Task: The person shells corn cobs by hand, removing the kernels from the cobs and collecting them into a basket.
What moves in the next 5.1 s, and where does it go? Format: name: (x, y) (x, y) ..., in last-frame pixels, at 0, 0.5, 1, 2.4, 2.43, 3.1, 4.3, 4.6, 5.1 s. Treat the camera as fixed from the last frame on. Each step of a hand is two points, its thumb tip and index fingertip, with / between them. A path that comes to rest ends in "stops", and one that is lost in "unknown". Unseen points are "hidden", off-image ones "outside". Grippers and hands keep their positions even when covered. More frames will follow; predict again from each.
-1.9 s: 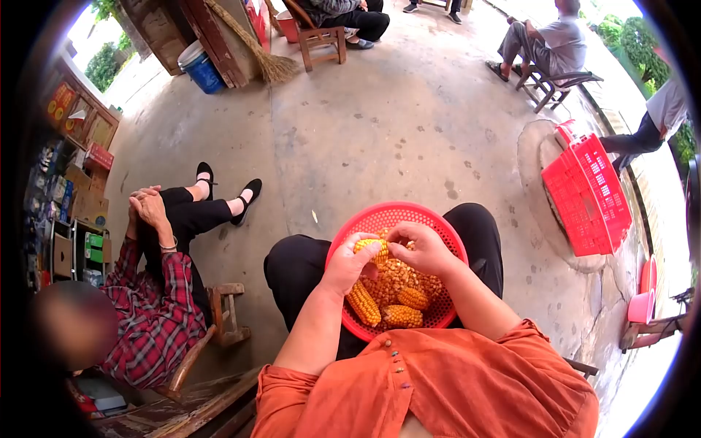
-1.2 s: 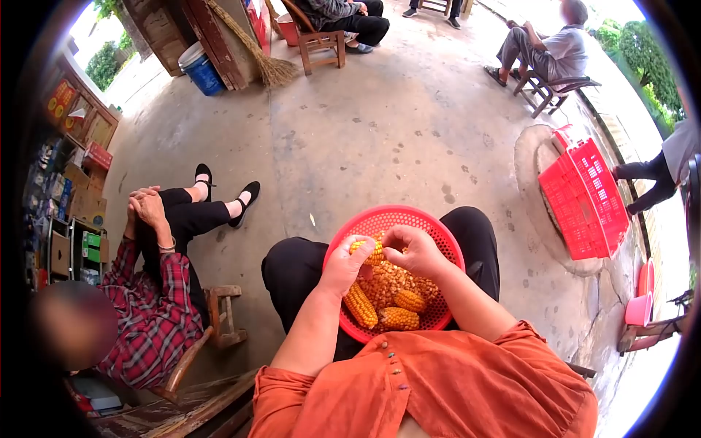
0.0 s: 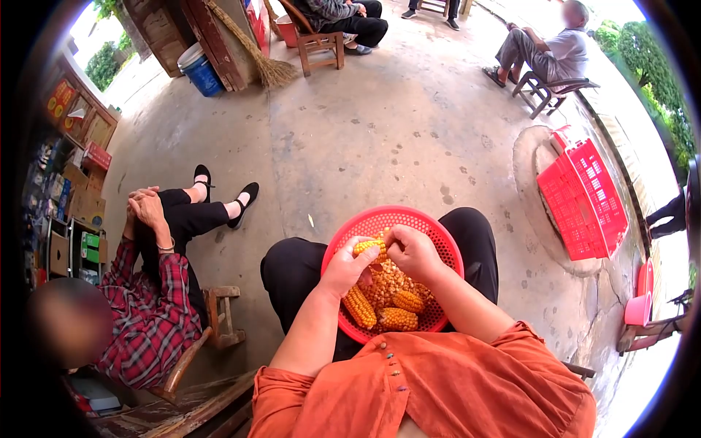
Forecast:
partly shelled corn cob: (371, 250) (369, 248) (369, 249) (369, 238) (371, 233) (446, 151) (459, 155) (459, 153) (448, 139)
left hand: (376, 247)/(376, 244) (363, 236)/(372, 241) (367, 238)/(372, 244) (350, 231)/(369, 240) (349, 230)/(367, 236) (485, 284)/(478, 263) (488, 312)/(492, 286) (490, 360)/(493, 348) (455, 265)/(461, 260)
right hand: (395, 246)/(391, 240) (385, 252)/(387, 242) (391, 251)/(390, 247) (388, 235)/(382, 230) (392, 225)/(386, 223) (451, 149)/(450, 152) (466, 158)/(460, 157) (464, 155)/(459, 155) (457, 144)/(451, 144)

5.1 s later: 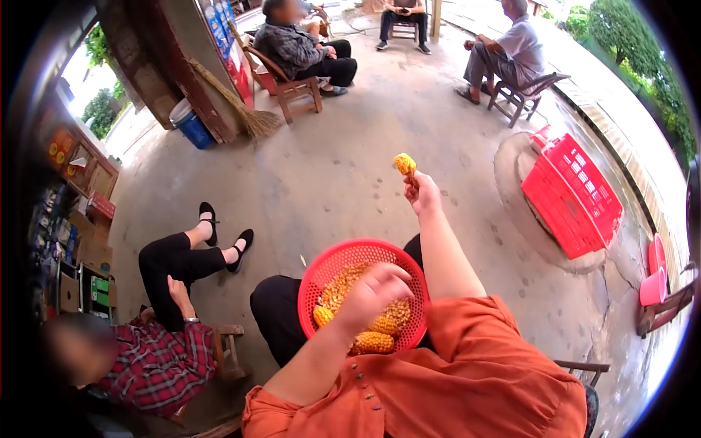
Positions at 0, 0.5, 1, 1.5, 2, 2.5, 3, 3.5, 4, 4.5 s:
partly shelled corn cob: (407, 169) (347, 251) (339, 263) (340, 263) (344, 266) (342, 266) (344, 265) (340, 264) (352, 260) (344, 257)
left hand: (403, 286)/(409, 280) (343, 252)/(346, 239) (336, 264)/(339, 255) (340, 264)/(342, 255) (343, 266)/(346, 261) (341, 263)/(344, 260) (342, 264)/(345, 260) (335, 264)/(338, 257) (349, 272)/(352, 256) (338, 266)/(334, 250)
right hand: (417, 171)/(411, 173) (366, 249)/(364, 246) (350, 271)/(353, 260) (354, 269)/(355, 262) (354, 275)/(357, 266) (351, 271)/(355, 264) (355, 262)/(359, 262) (360, 255)/(358, 255) (358, 254)/(354, 243) (352, 268)/(346, 248)

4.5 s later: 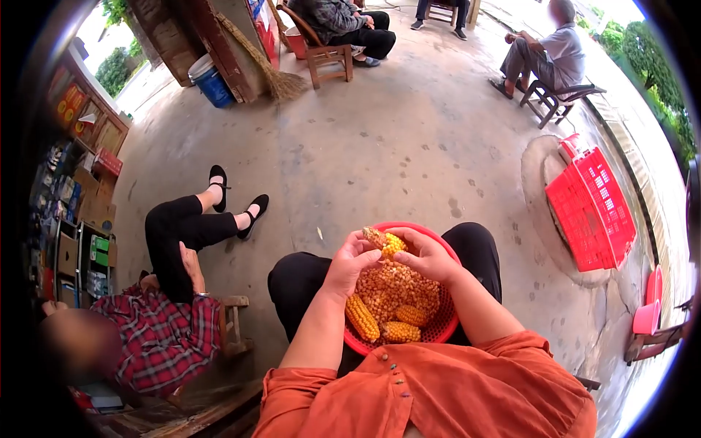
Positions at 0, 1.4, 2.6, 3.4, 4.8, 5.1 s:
partly shelled corn cob: (386, 242) (388, 257) (397, 261) stops
left hand: (378, 251)/(374, 232) (383, 261)/(380, 254) (392, 263)/(389, 257) (389, 261)/(394, 256) stops
right hand: (396, 256)/(389, 233) (392, 257)/(387, 250) (400, 258)/(392, 255) stops

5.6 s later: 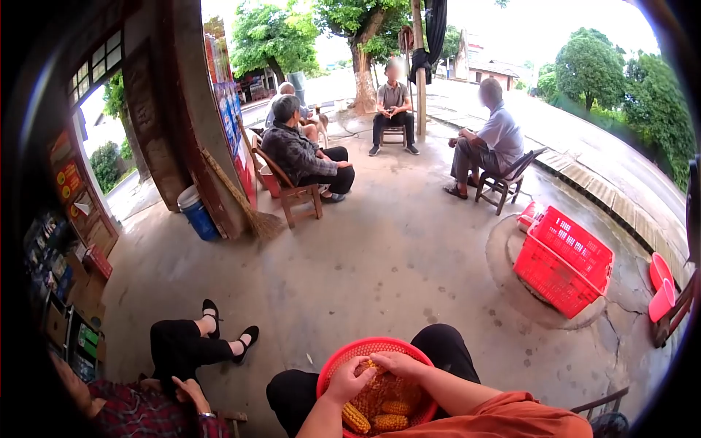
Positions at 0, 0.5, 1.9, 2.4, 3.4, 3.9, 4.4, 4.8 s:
left hand: (374, 369)/(372, 360) (372, 369)/(371, 358) (358, 359)/(358, 358) (366, 368)/(365, 363) (370, 369)/(366, 363) (369, 366)/(368, 362) (366, 364)/(369, 359) (364, 364)/(364, 360)

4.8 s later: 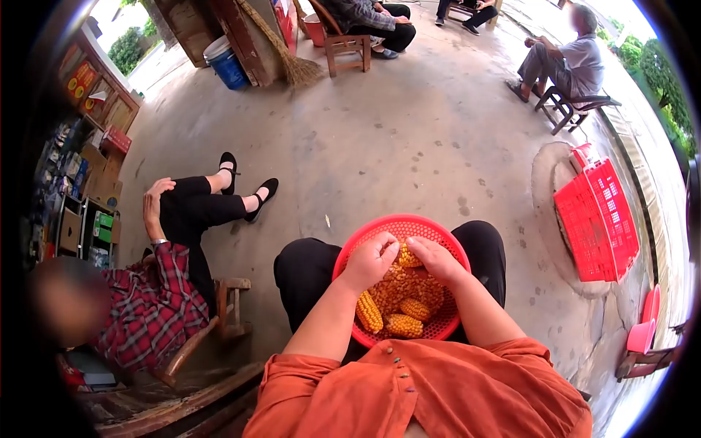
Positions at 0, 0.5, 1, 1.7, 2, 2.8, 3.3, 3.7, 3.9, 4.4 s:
partly shelled corn cob: (405, 254) (404, 250) (403, 254) (406, 260) (403, 257) (402, 270) (407, 262) (397, 268) (396, 263) (420, 257)
left hand: (396, 249)/(397, 244) (399, 254)/(401, 244) (400, 254)/(399, 249) (398, 252)/(395, 250) (390, 240)/(389, 242) (397, 270)/(399, 267) (275, 143)/(288, 136) (153, 192)/(178, 177) (155, 223)/(173, 205) (348, 283)/(364, 269)
right hand: (411, 239)/(402, 245) (414, 236)/(407, 245) (408, 245)/(399, 245) (406, 246)/(400, 251) (401, 249)/(395, 250) (404, 273)/(399, 268) (414, 257)/(403, 257) (401, 268)/(395, 260) (400, 261)/(391, 251) (432, 244)/(418, 247)

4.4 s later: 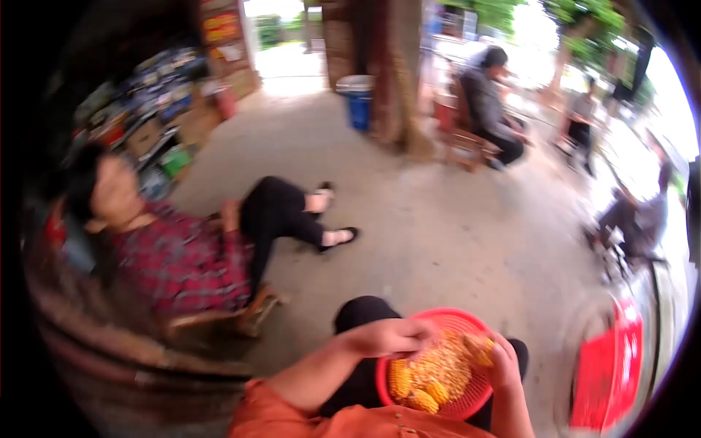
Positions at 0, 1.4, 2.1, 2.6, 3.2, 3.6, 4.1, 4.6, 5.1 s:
partly shelled corn cob: (479, 349) (472, 348) (470, 346) (469, 347) (459, 351) (457, 353) (461, 350) (458, 346) (456, 355)
left hand: (424, 347)/(441, 341) (357, 178)/(375, 185) (386, 189)/(410, 195) (492, 287)/(501, 286) (452, 349)/(454, 345) (462, 283)/(469, 264) (382, 192)/(399, 198) (411, 221)/(416, 205) (454, 341)/(463, 332)
right hand: (494, 343)/(479, 342) (480, 343)/(469, 349) (476, 344)/(464, 347) (476, 342)/(462, 344) (464, 349)/(450, 348) (459, 357)/(450, 349) stops

